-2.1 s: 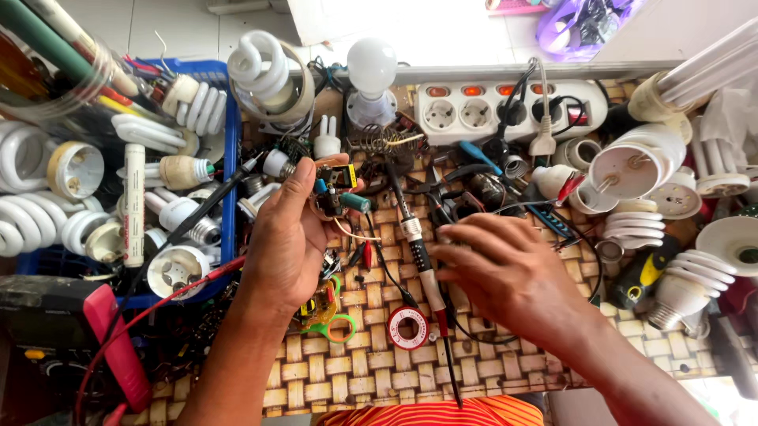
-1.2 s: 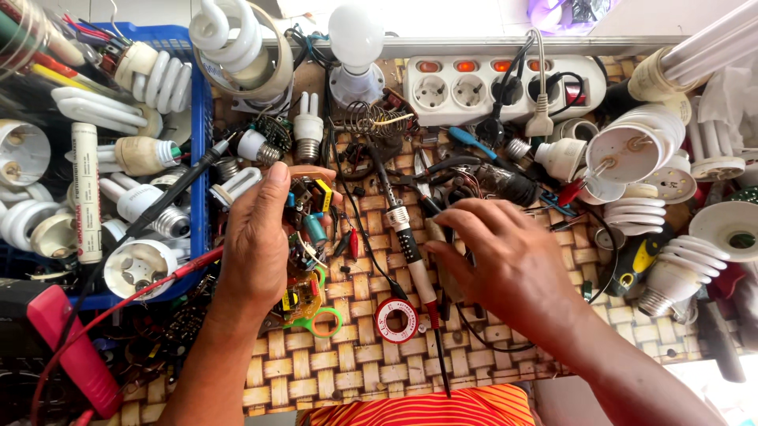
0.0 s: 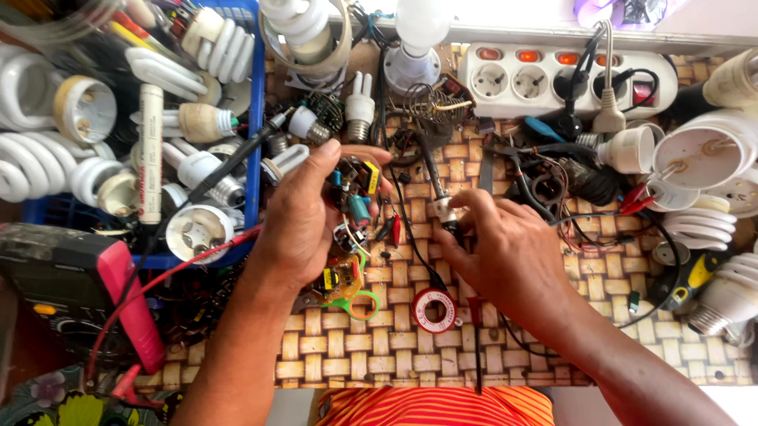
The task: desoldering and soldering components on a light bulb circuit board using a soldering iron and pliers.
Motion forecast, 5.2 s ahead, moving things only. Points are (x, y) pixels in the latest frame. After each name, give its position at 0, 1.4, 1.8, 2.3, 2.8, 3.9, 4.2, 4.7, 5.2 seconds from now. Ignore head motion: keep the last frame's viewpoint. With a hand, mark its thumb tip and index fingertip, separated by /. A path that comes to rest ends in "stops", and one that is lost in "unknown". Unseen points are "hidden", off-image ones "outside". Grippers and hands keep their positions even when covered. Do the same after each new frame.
round green bulb circuit board: (354, 186) (360, 173) (391, 166) (409, 167) (405, 169) (412, 210) (417, 206) (411, 193) (415, 193)
soldering iron: (447, 209) (483, 178) (472, 181) (512, 158) (513, 162) (527, 155) (537, 153) (537, 148) (545, 155)
left hand: (333, 143)/(384, 158) (325, 139)/(383, 149) (362, 138)/(408, 131) (383, 143)/(419, 138) (380, 149)/(418, 130) (419, 198)/(433, 189) (420, 214)/(437, 186) (430, 214)/(434, 183) (422, 220)/(435, 157)
right hand: (439, 234)/(456, 206) (478, 205)/(477, 174) (445, 213)/(463, 183) (479, 185)/(498, 159) (480, 193)/(496, 160) (488, 184)/(510, 155) (498, 185)/(521, 149) (499, 177)/(520, 145) (502, 186)/(523, 152)

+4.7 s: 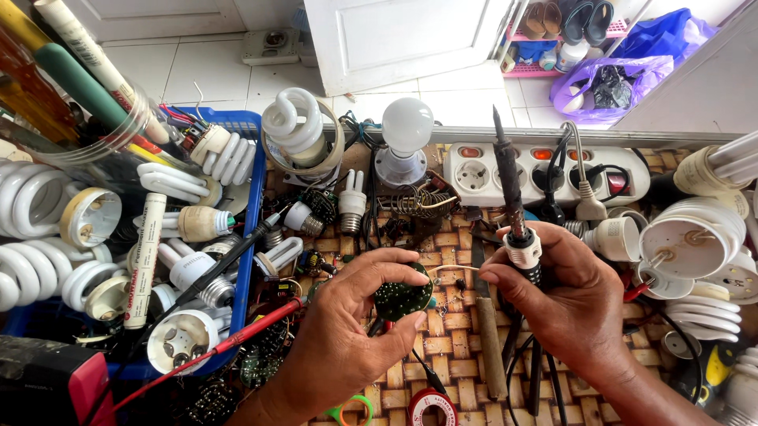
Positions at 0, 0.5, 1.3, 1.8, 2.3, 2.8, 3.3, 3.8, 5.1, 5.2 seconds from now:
round green bulb circuit board: (402, 293) (406, 293) (433, 315) (423, 301) (425, 301) (413, 294) (362, 241) (345, 235) (332, 230) (331, 231)
soldering iron: (522, 248) (530, 256) (533, 232) (525, 234) (524, 235) (519, 236) (512, 266) (505, 269) (500, 261) (501, 261)
left hand: (421, 319)/(423, 287) (413, 324)/(423, 259) (419, 314)/(432, 292) (398, 287)/(417, 280) (413, 302)/(427, 282) (426, 325)/(427, 281) (371, 260)/(356, 221) (346, 255)/(348, 236) (334, 251)/(328, 271) (333, 251)/(327, 269)
right hand: (489, 274)/(506, 243) (493, 283)/(510, 249) (501, 259)/(515, 241) (494, 260)/(506, 231) (494, 261)/(506, 228) (489, 262)/(500, 229) (519, 289)/(504, 241) (499, 281)/(515, 264) (497, 274)/(504, 258) (497, 274)/(504, 257)

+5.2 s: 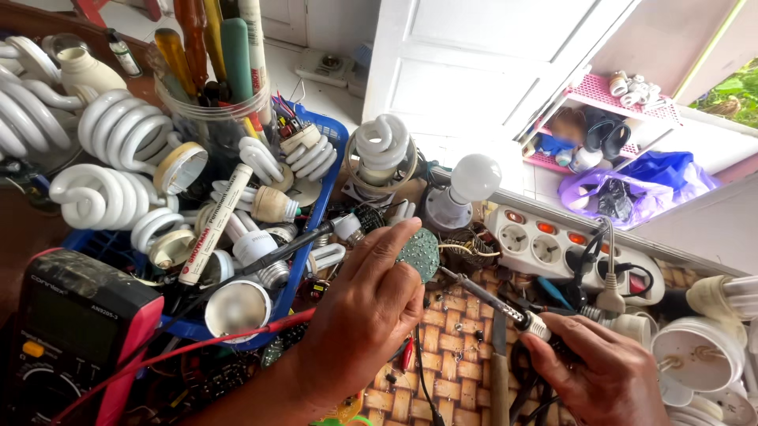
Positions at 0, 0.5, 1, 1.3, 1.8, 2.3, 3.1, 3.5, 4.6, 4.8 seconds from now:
round green bulb circuit board: (416, 254) (418, 256) (426, 262) (425, 271) (430, 281) (427, 281) (425, 279) (421, 281) (381, 298) (384, 301)
soldering iron: (537, 328) (535, 324) (550, 321) (559, 319) (568, 318) (567, 324) (567, 315) (578, 313) (542, 348) (535, 352)
left hand: (411, 273)/(404, 287) (414, 277)/(404, 289) (434, 281)/(411, 295) (434, 287)/(422, 283) (440, 287)/(436, 250) (437, 287)/(434, 244) (435, 276)/(432, 245) (432, 277)/(427, 245) (401, 305)/(385, 263) (406, 309)/(389, 269)
right hand: (531, 339)/(539, 325) (531, 340)/(540, 327) (532, 342)/(547, 329) (534, 341)/(554, 327) (541, 342)/(554, 329) (537, 348)/(554, 331) (531, 339)/(550, 325) (532, 336)/(553, 324) (508, 362)/(519, 349) (503, 360)/(517, 357)

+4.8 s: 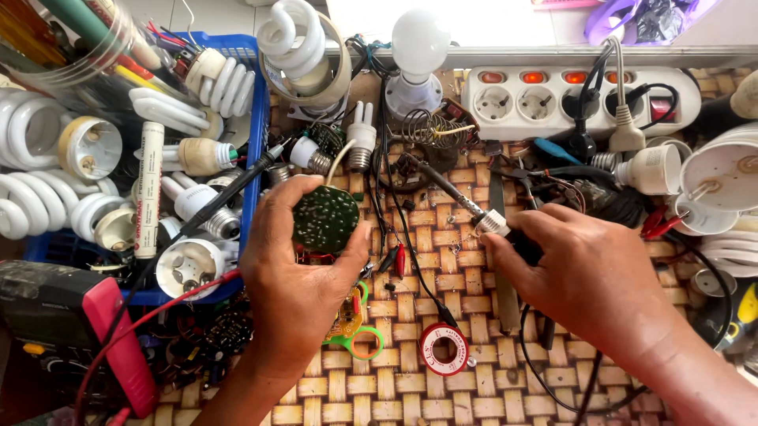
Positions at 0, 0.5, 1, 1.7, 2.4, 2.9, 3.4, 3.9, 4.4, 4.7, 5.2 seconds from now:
round green bulb circuit board: (324, 219) (332, 219) (338, 221) (358, 242) (369, 251) (329, 239) (321, 239) (328, 237) (344, 243) (333, 232) (331, 234)
soldering iron: (491, 225) (469, 236) (450, 219) (450, 219) (450, 219) (450, 219) (450, 219) (450, 219) (466, 224) (468, 225) (486, 225)
small component with thin wire leads: hidden hidden hidden (402, 256) (407, 266) (371, 252) (365, 248) (370, 245) (384, 251) (373, 238) (372, 239)
left hand: (357, 220)/(315, 184) (367, 223)/(326, 180) (369, 224)/(338, 187) (375, 241)/(354, 221) (375, 251)/(385, 223) (348, 236)/(343, 213) (335, 232)/(330, 209) (343, 228)/(341, 207) (359, 235)/(359, 213) (347, 222)/(347, 201) (346, 224)/(346, 202)
right hand: (491, 240)/(508, 233) (460, 256)/(489, 221) (395, 301)/(413, 285) (414, 270)/(407, 267) (416, 272)/(418, 270) (425, 254)/(411, 238) (362, 268)/(349, 226) (410, 261)/(410, 233) (458, 239)/(463, 228) (454, 242)/(474, 218) (492, 253)/(497, 215)

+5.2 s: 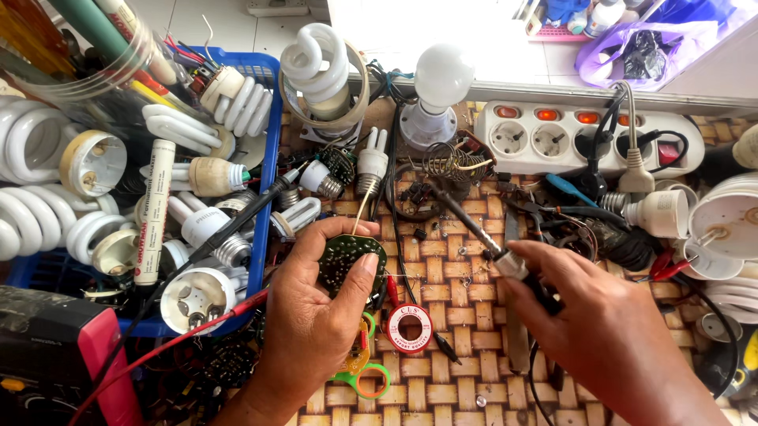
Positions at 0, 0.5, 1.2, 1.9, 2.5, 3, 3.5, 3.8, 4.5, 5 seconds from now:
round green bulb circuit board: (352, 267) (360, 268) (397, 289) (416, 295) (418, 295) (417, 300) (420, 297) (416, 292) (424, 286) (423, 283)
soldering iron: (510, 265) (491, 271) stops
small component with thin wire leads: (394, 275) (401, 280) (436, 305) (447, 312) (449, 323) hidden hidden hidden (443, 291) (441, 301)
left hand: (368, 258)/(369, 234) (375, 263)/(378, 245) (416, 294)/(413, 274) (427, 319)/(428, 309) (426, 328)/(429, 310) (430, 295)/(431, 281) (436, 298)/(432, 277) (435, 292)/(433, 278) (434, 274)/(438, 267) (433, 277)/(438, 263)
right hand: (509, 290)/(515, 251) (492, 294)/(498, 257) (442, 317)/(445, 301) (476, 326)/(459, 315) (470, 342)/(453, 325) (467, 326)/(454, 315) (464, 319)/(453, 310) (464, 309)/(454, 301) (465, 300)/(451, 290) (462, 306)/(448, 301)

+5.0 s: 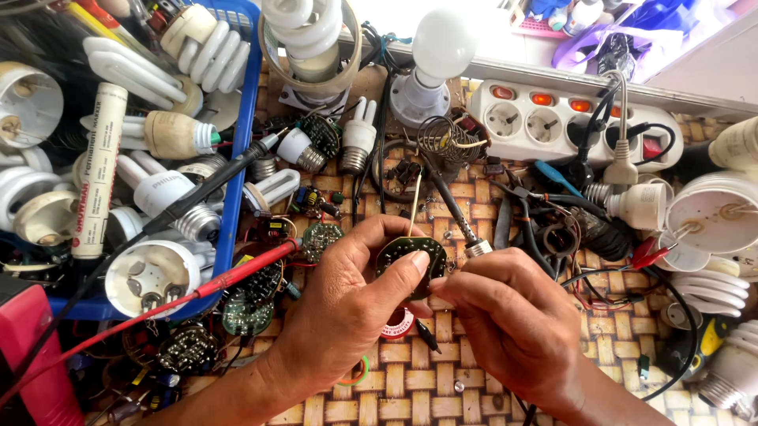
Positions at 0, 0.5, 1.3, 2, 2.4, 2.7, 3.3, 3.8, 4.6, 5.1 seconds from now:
round green bulb circuit board: (411, 265) (412, 267) (371, 245) (362, 246) (367, 247) (365, 248) (367, 248) (370, 249) (376, 249) (379, 246)
soldering iron: (477, 248) (477, 248) (487, 255) (526, 274) (517, 282) (515, 282) (511, 279) (516, 274) (520, 269) (525, 268)
small component with thin wire leads: (431, 284) (429, 282) (410, 261) (402, 264) hidden hidden hidden hidden hidden hidden
left hand: (423, 259)/(428, 244) (430, 263)/(427, 250) (387, 234)/(380, 232) (380, 236)/(375, 230) (386, 241)/(377, 237) (384, 241)/(378, 236) (386, 243)/(377, 236) (389, 244)/(382, 232) (393, 250)/(386, 230) (393, 250)/(382, 221)
right hand: (454, 290)/(439, 284) (448, 286)/(437, 277) (473, 281)/(504, 257) (515, 290)/(535, 259) (503, 296)/(526, 267) (506, 295)/(526, 267) (498, 297)/(520, 267) (500, 286)/(526, 265) (512, 284)/(533, 261) (512, 284)/(537, 260)

